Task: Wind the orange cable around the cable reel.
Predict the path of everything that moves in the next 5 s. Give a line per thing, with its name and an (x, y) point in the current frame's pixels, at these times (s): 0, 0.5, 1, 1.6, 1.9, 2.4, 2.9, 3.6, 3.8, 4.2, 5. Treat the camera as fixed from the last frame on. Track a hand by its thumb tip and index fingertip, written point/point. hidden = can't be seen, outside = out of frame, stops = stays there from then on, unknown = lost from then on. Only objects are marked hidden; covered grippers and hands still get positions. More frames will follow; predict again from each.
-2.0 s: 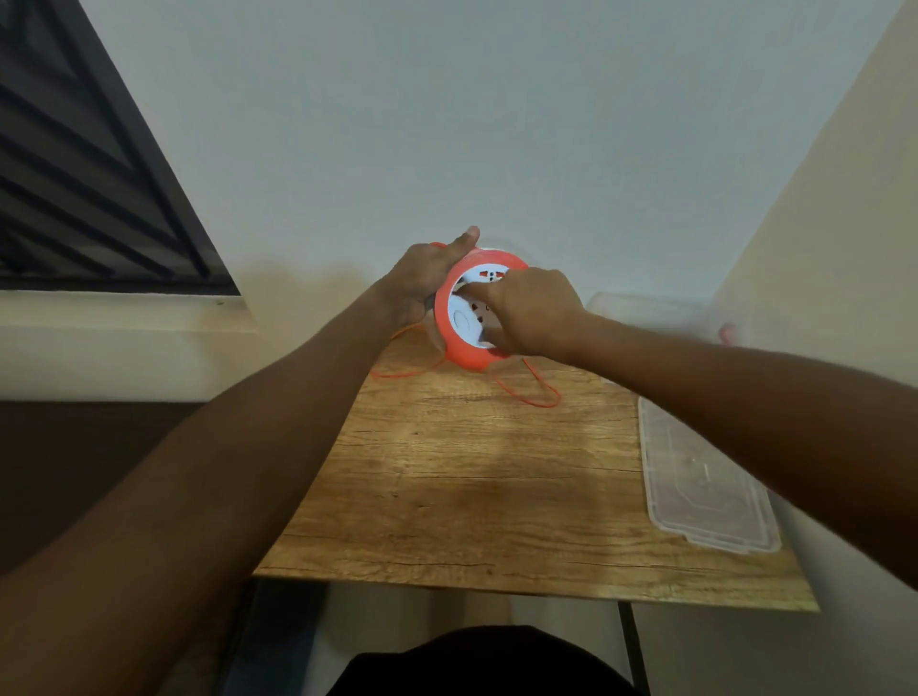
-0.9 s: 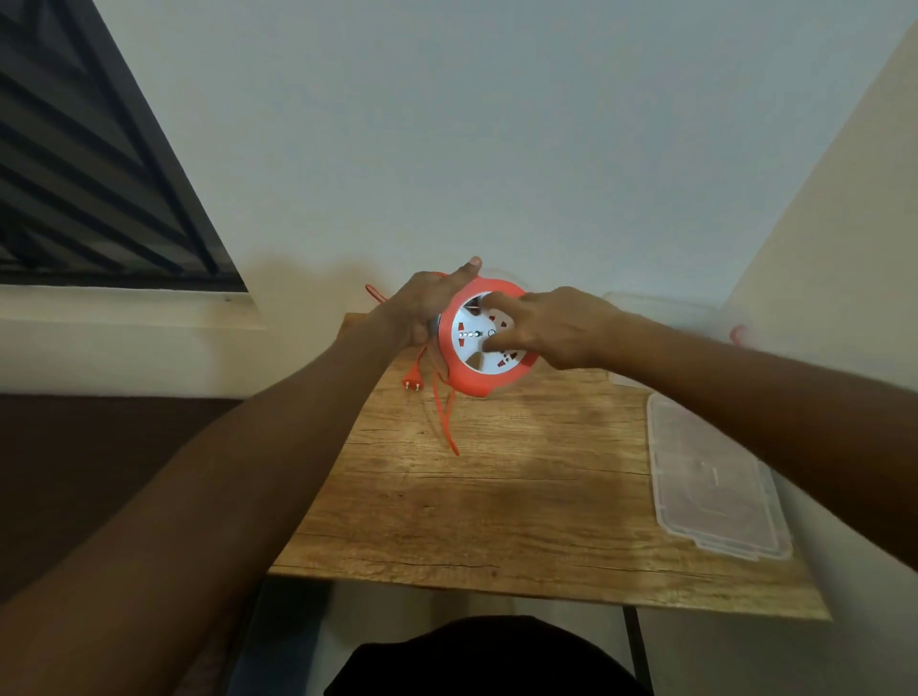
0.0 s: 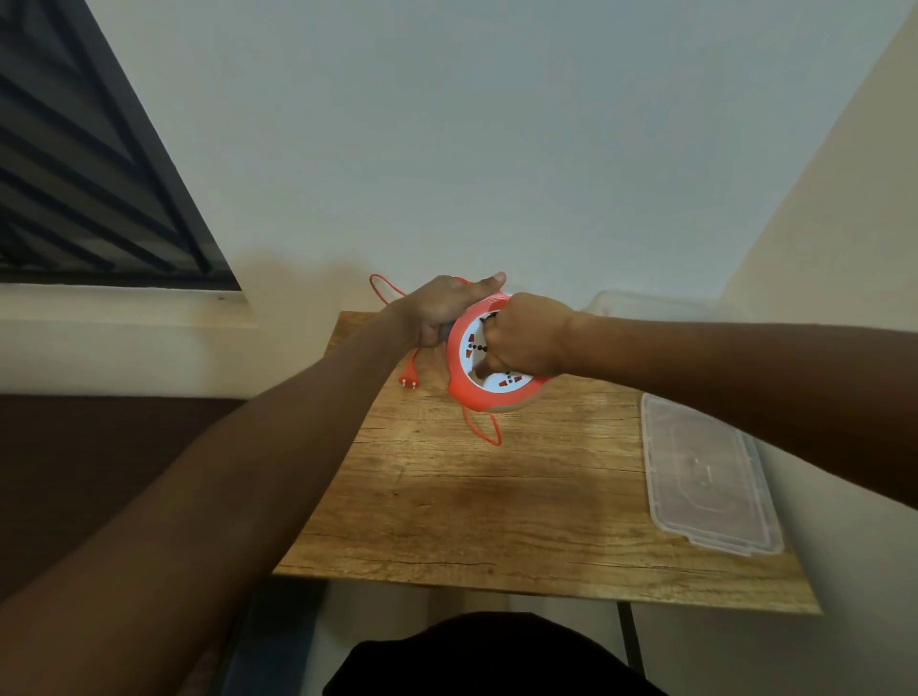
orange and white cable reel: (496, 352) (498, 307) (502, 305) (495, 344) (494, 349) (486, 323) (489, 321) (472, 364) (469, 364) (468, 362) (474, 345)
orange cable with plug: (468, 418) (429, 373) (427, 374) (413, 364) (410, 361) (410, 367) (399, 387) (400, 402) (405, 399) (404, 375) hidden
left hand: (500, 278)/(494, 317) (468, 242)/(472, 282) (470, 243)/(486, 278) (490, 272)/(484, 313) (500, 277)/(489, 318) (469, 255)/(480, 294) (465, 257)/(466, 307) (480, 297)/(468, 334) (481, 295)/(470, 332) (482, 290)/(474, 325) (441, 289)/(453, 316)
right hand: (526, 359)/(471, 367) (470, 310)/(489, 270) (486, 324)/(490, 319) (537, 350)/(483, 363) (530, 363)/(470, 367) (478, 347)/(453, 300) (466, 324)/(517, 313) (506, 377)/(443, 378) (498, 380)/(447, 379) (492, 382)/(442, 355) (459, 338)/(463, 341)

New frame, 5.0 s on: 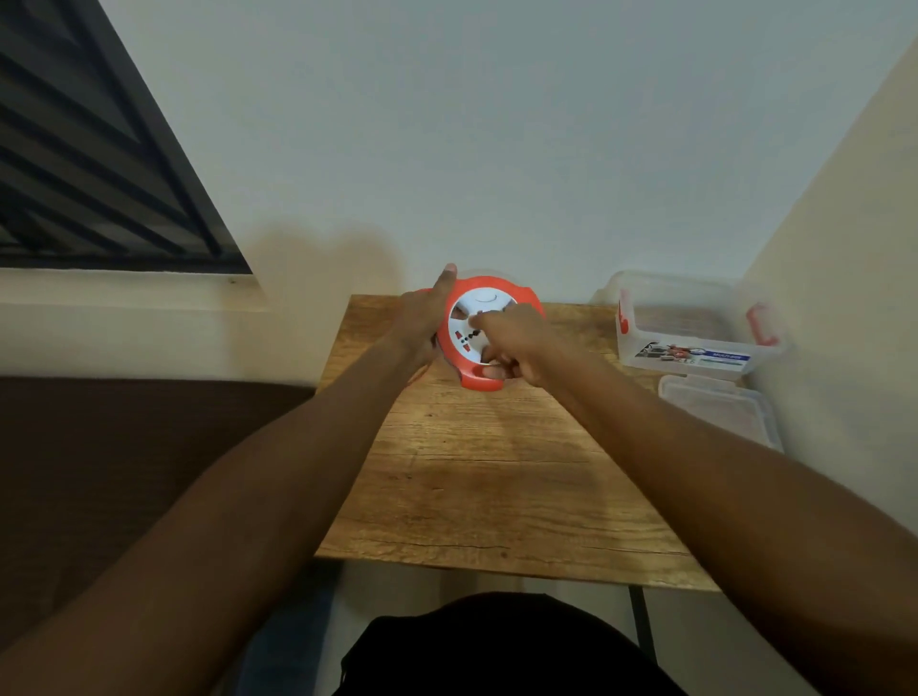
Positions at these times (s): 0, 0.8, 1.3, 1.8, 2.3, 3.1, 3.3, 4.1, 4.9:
orange and white cable reel: (488, 329) (485, 359) (482, 334) (508, 309) (487, 323) (487, 343) (489, 342) (482, 318) (486, 364)
orange cable with plug: hidden (375, 433) (403, 408) (435, 260) (425, 253) (440, 259) (444, 254) (446, 241) (430, 229)
left hand: (454, 271)/(465, 299) (487, 286)/(480, 324) (467, 266)/(471, 300) (478, 253)/(487, 280) (465, 259)/(467, 293) (475, 275)/(479, 308) (477, 272)/(482, 306) (475, 266)/(470, 285) (493, 323)/(486, 318)
right hand: (473, 322)/(477, 325) (525, 363)/(463, 380) (485, 352)/(454, 327) (497, 287)/(488, 308) (528, 336)/(484, 322) (516, 352)/(456, 353) (519, 354)/(458, 351) (460, 313)/(475, 280) (431, 218)/(464, 247)

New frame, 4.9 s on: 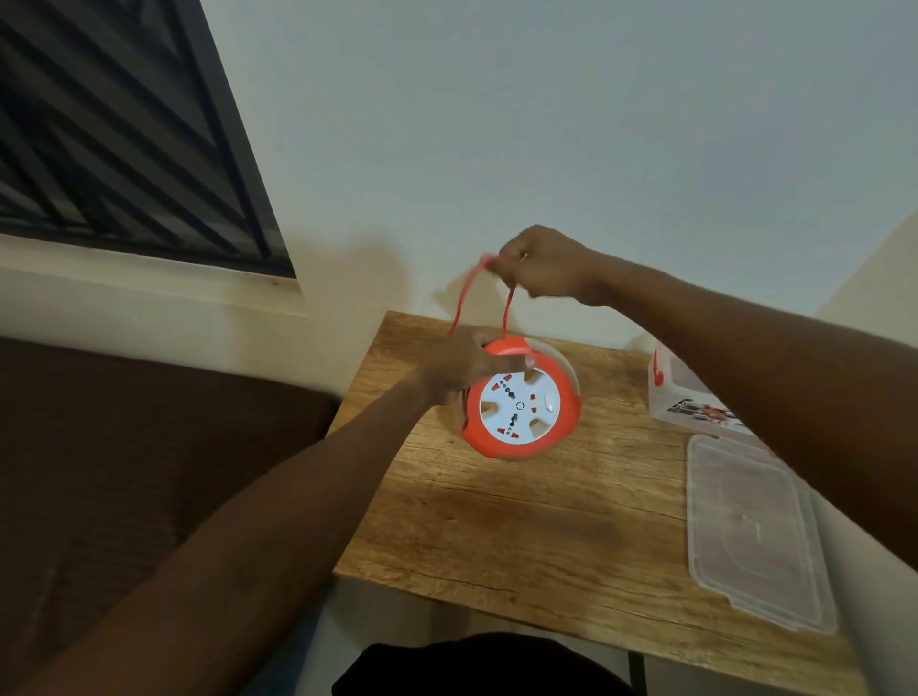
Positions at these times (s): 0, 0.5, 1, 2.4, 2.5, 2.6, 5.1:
orange and white cable reel: (519, 402) (520, 423) (520, 443) (525, 436) (524, 435) (525, 433) (516, 387)
orange cable with plug: (485, 264) (564, 270) (506, 292) (483, 318) (485, 319) (486, 319) (450, 348)
right hand: (486, 254)/(515, 285) (586, 249)/(583, 231) (509, 256)/(505, 232) (570, 457)/(496, 439) (565, 452)/(493, 431) (558, 450)/(491, 429) unknown

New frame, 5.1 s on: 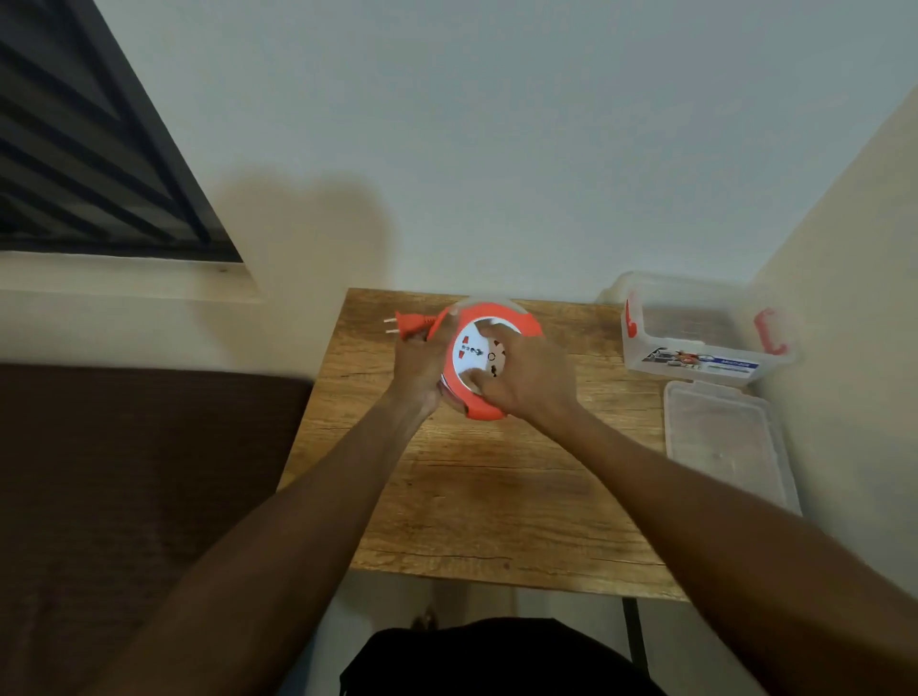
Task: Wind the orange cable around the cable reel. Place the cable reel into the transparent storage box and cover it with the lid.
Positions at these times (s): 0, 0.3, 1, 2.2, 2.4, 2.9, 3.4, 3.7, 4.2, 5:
orange and white cable reel: (489, 357) (485, 377) (418, 345) (394, 380) stops
orange cable with plug: (416, 324) (415, 343) (337, 326) (336, 385) stops
transparent storage box: (700, 332) (700, 332) (700, 332) (700, 332) (700, 332) (700, 332) (702, 328) (676, 336) (556, 347) (544, 351)
transparent plastic lid: (727, 451) (727, 451) (727, 451) (727, 451) (727, 451) (727, 451) (726, 464) (717, 470) (703, 480) (570, 473)
left hand: (460, 316)/(465, 328) (458, 337)/(460, 348) (364, 322)/(363, 324) (365, 432)/(347, 401) (422, 428)/(404, 388) (652, 313)/(633, 310) (645, 333)/(636, 330) (615, 339)/(604, 333) (492, 364)/(492, 354) (479, 371)/(478, 360)

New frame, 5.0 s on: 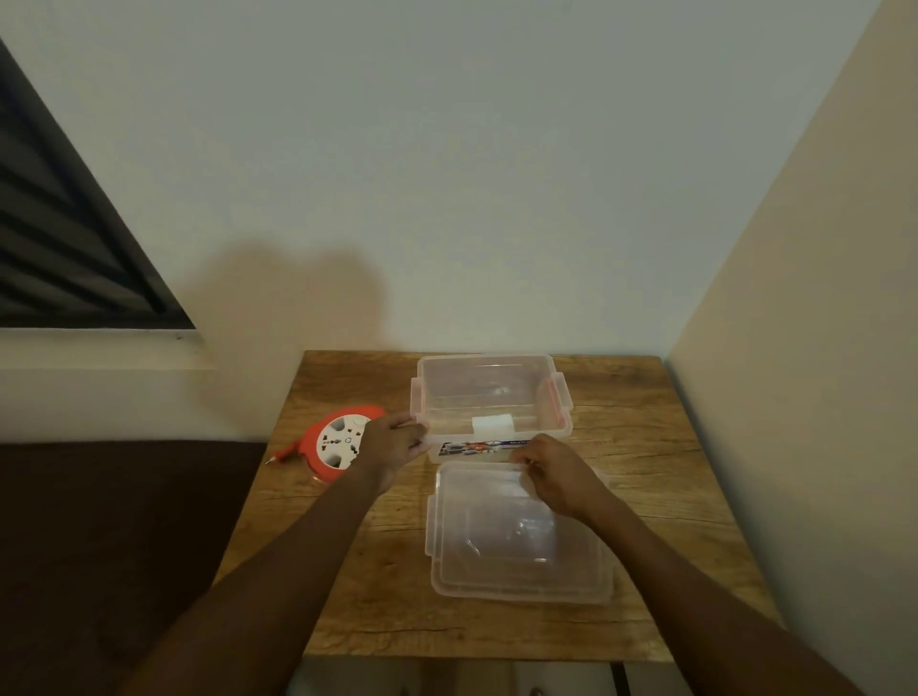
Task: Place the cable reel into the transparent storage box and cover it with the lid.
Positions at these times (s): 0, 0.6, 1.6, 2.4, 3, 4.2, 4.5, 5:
orange and white cable reel: (346, 442) (346, 442) (346, 442) (346, 442) (351, 446) (393, 359) (499, 353) (493, 399)
transparent plastic lid: (519, 531) (497, 533) (489, 530) (486, 522) stops
left hand: (428, 429)/(426, 419) (425, 427)/(421, 417) (430, 426)/(425, 413) (422, 423)/(423, 414) (322, 437)/(293, 424) (364, 352)/(355, 341) (471, 343)/(459, 334) (466, 399)/(463, 383)
right hand: (531, 465)/(514, 466) (501, 471)/(488, 463) (481, 533)/(492, 496) (481, 533)/(490, 497) (399, 484)/(402, 452) (429, 382)/(448, 348) (528, 373)/(546, 330) (523, 398)/(527, 382)

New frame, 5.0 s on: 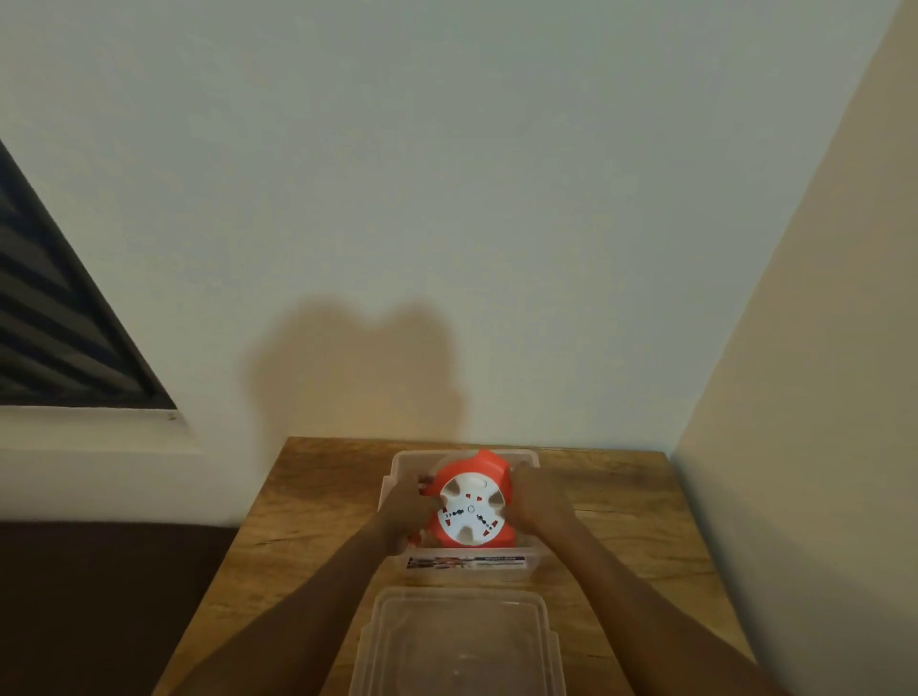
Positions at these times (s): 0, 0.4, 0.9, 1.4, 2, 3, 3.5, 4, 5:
transparent plastic lid: (459, 649) (459, 649) (459, 649) (461, 667) (450, 618) (470, 487) (468, 501) stops
left hand: (442, 503)/(441, 483) (442, 516)/(436, 495) (415, 496)/(417, 488) (370, 619)/(356, 619) (340, 566)/(346, 573) (383, 497)/(380, 467) (374, 512)/(377, 485) (380, 518)/(379, 494) (393, 500)/(380, 480)
right hand: (502, 506)/(509, 487) (490, 513)/(490, 501) (525, 506)/(531, 510) (542, 638)/(553, 641) (559, 618)/(549, 611) (562, 517)/(558, 500) (557, 528)/(549, 518) (537, 545)/(537, 554) (402, 503)/(419, 455)

